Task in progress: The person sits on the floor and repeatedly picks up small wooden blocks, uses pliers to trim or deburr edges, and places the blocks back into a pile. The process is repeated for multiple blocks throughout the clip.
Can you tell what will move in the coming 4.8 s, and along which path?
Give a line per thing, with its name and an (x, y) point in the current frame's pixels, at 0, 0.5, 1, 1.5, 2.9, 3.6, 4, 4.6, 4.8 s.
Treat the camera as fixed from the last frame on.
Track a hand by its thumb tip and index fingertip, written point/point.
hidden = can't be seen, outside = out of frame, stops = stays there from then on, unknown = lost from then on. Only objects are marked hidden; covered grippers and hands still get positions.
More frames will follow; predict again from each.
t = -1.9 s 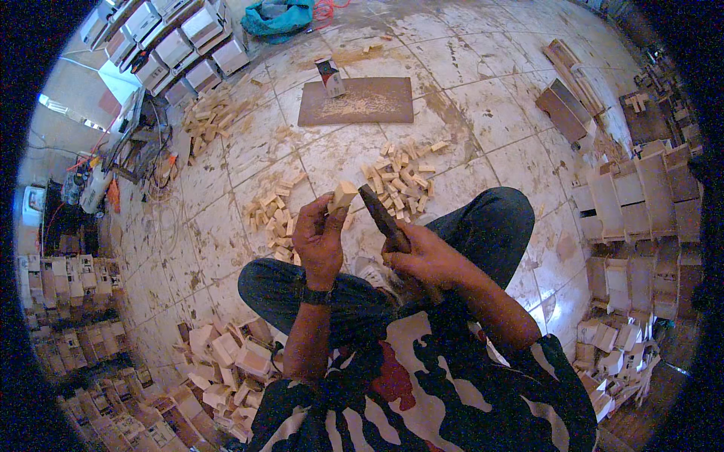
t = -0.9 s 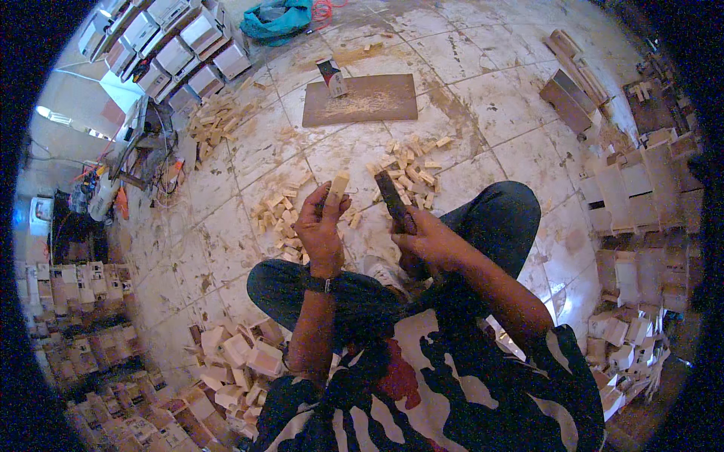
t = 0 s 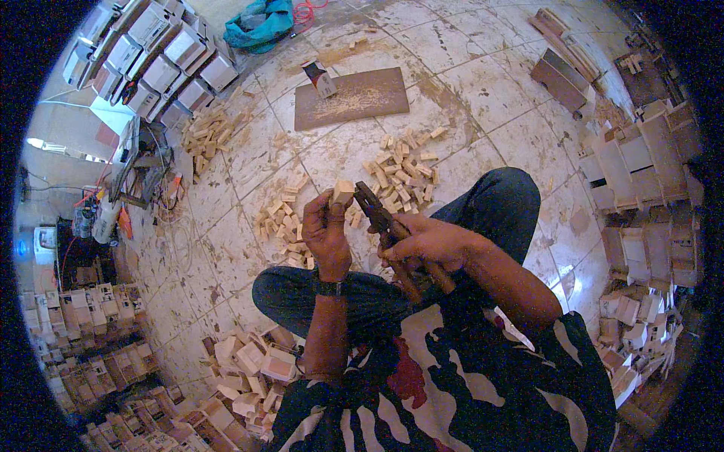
pliers with brown handles: (390, 231) (392, 224) (394, 212) (397, 216) (391, 223) (465, 156) (469, 154) (460, 156) (458, 158)
small wooden block: (342, 193) (342, 191) (349, 186) (343, 186) (369, 206) hidden hidden hidden hidden
left hand: (337, 204)/(329, 192) (339, 200)/(330, 190) (342, 194)/(336, 184) (338, 194)/(332, 185) (352, 219)/(354, 213) (388, 176)/(390, 172) (317, 200)/(313, 196) (299, 191)/(290, 190) (304, 216)/(299, 209)
right hand: (388, 256)/(379, 244) (400, 250)/(390, 228) (412, 231)/(402, 210) (394, 242)/(393, 227) (393, 249)/(388, 220) (454, 163)/(453, 144) (457, 167)/(463, 143) (447, 161)/(462, 142) (445, 162)/(458, 145)

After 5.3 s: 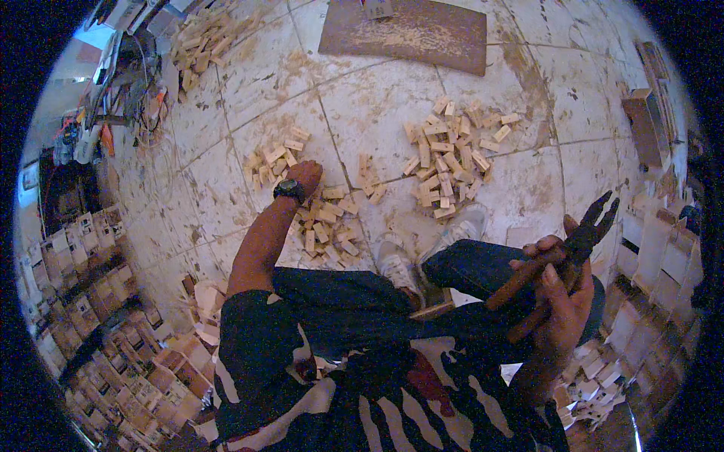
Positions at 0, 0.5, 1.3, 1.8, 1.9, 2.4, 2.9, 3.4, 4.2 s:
pliers with brown handles: (562, 255) (567, 253) (478, 252) (524, 259) (556, 259) (561, 264) (539, 249) (474, 250) (461, 293)
small wooden block: hidden (307, 138) (378, 214) (351, 190) (374, 187) (384, 191) (395, 196) (430, 272) (404, 253)
left hand: (314, 174)/(314, 174) (315, 141)/(305, 144) (403, 213)/(407, 222) (375, 195)/(370, 189) (380, 197)/(375, 189) (399, 207)/(401, 203) (414, 201)/(408, 203) (439, 246)/(444, 244) (379, 234)/(406, 240)
right hand: (549, 268)/(562, 223) (547, 263)/(564, 219) (449, 258)/(470, 232) (506, 253)/(518, 231) (536, 252)/(547, 229) (539, 254)/(547, 240) (511, 247)/(516, 238) (453, 260)/(458, 247) (441, 308)/(450, 299)

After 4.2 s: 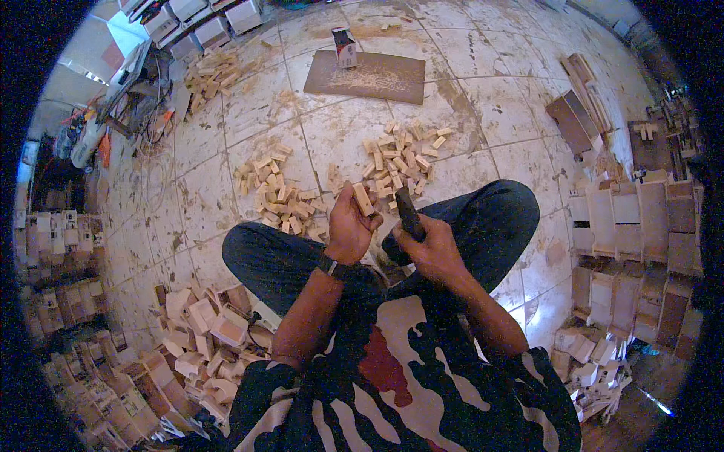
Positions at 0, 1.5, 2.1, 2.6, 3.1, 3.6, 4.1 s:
pliers with brown handles: (412, 221) (419, 204) (386, 215) (384, 217) (381, 210) (376, 207) (378, 218)
small wooden block: (363, 200) (346, 192) (339, 195) (333, 193) (337, 197) stops
left hand: (344, 184)/(364, 188) (347, 191)/(349, 182) (331, 185)/(332, 189) (334, 186)/(330, 186) (350, 193)/(343, 185) stops
right hand: (397, 234)/(404, 233) (410, 222)/(406, 211) (391, 242)/(391, 204) (389, 245)/(389, 204) (390, 233)/(389, 207) (391, 229)/(387, 202) (384, 255)/(374, 232)

